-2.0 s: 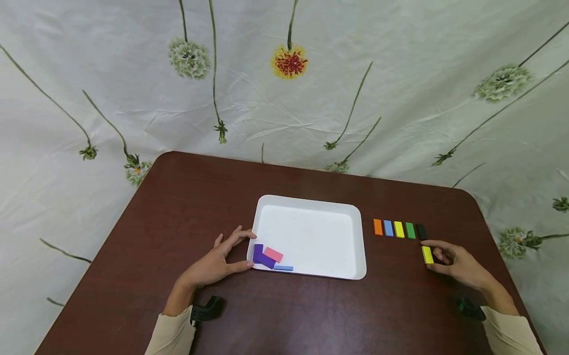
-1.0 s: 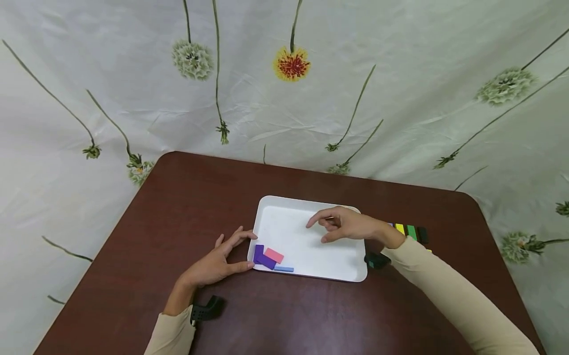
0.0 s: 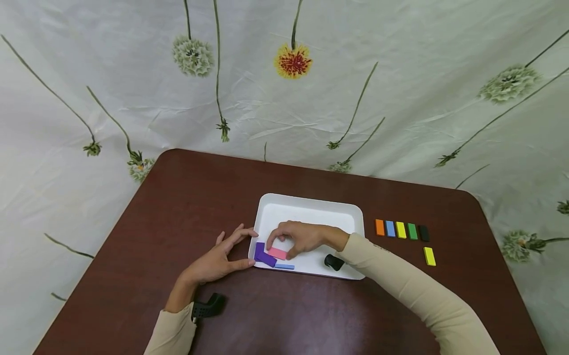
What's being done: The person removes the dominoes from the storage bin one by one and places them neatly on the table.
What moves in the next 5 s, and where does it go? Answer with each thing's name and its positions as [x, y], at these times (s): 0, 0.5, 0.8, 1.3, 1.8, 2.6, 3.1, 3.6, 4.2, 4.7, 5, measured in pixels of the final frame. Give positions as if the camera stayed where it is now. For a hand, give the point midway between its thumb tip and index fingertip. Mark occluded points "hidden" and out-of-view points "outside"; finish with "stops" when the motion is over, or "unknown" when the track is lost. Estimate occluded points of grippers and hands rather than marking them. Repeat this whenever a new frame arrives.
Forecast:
pink domino: [277, 253] [281, 253] [286, 246] [344, 222] [403, 242] [417, 254] stops
right hand: [266, 255] [270, 253] [276, 246] [334, 224] [391, 244] [406, 253] [405, 253] [370, 242] [290, 242] [260, 254] [256, 258]

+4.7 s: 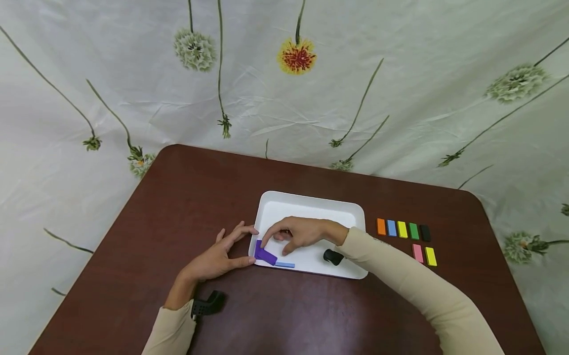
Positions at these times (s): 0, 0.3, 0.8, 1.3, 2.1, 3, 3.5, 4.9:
purple domino: [268, 257] [268, 257] [267, 257] [267, 257] [290, 229] [403, 246] [406, 251] hidden
right hand: [261, 252] [257, 256] [257, 257] [256, 255] [280, 231] [390, 246] [394, 252] [315, 237]

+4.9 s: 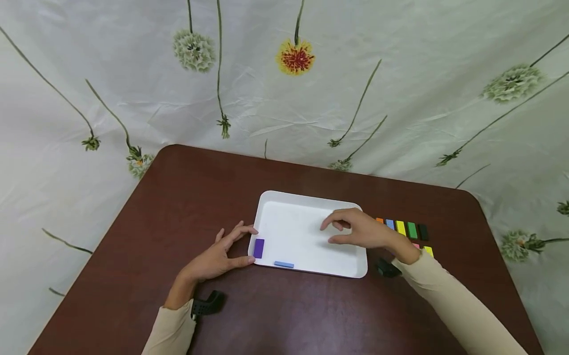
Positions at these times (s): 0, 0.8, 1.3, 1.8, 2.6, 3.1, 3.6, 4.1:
purple domino: [259, 248] [259, 248] [258, 248] [289, 226] [388, 242] stops
right hand: [314, 237] [251, 248] [249, 247] [281, 229] [377, 242] [383, 247] [378, 243] [317, 235]

